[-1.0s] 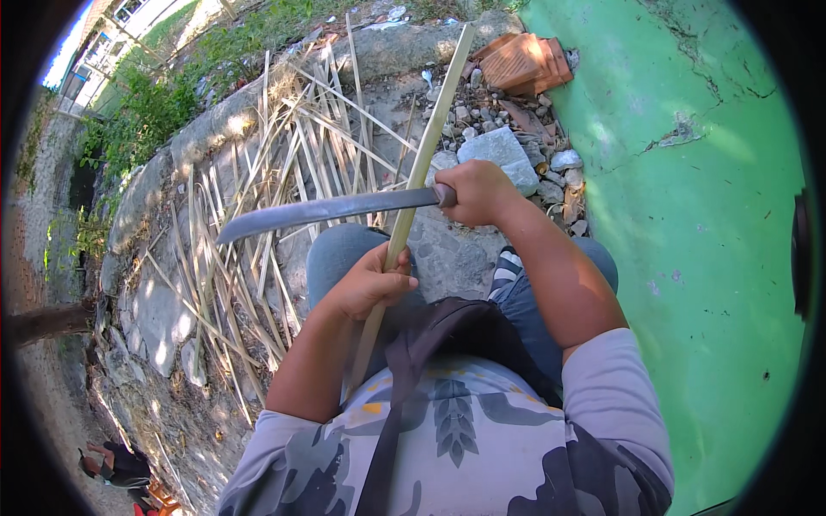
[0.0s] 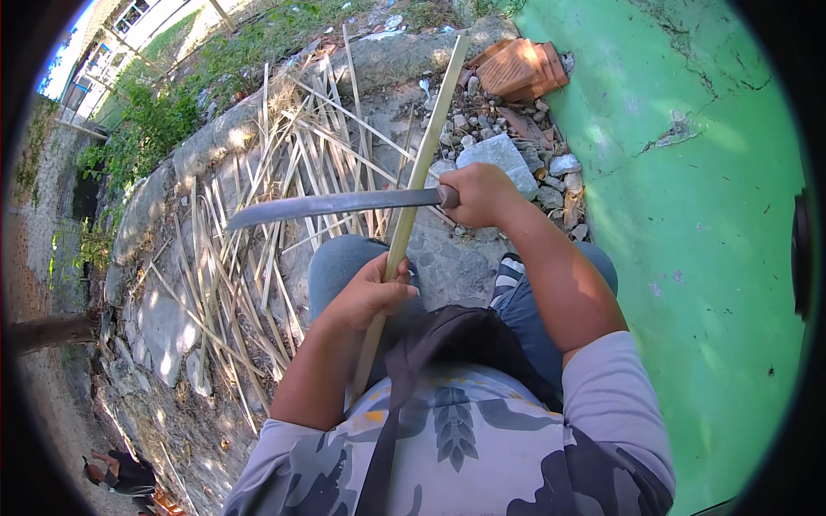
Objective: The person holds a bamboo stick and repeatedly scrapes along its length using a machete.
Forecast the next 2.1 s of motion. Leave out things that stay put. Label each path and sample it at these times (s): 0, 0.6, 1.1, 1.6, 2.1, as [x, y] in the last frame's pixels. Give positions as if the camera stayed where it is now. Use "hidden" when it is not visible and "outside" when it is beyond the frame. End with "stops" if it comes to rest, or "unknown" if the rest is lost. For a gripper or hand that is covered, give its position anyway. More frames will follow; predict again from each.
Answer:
machete with steel blade: [342, 203] [338, 184] [333, 213] [334, 230] [333, 216]

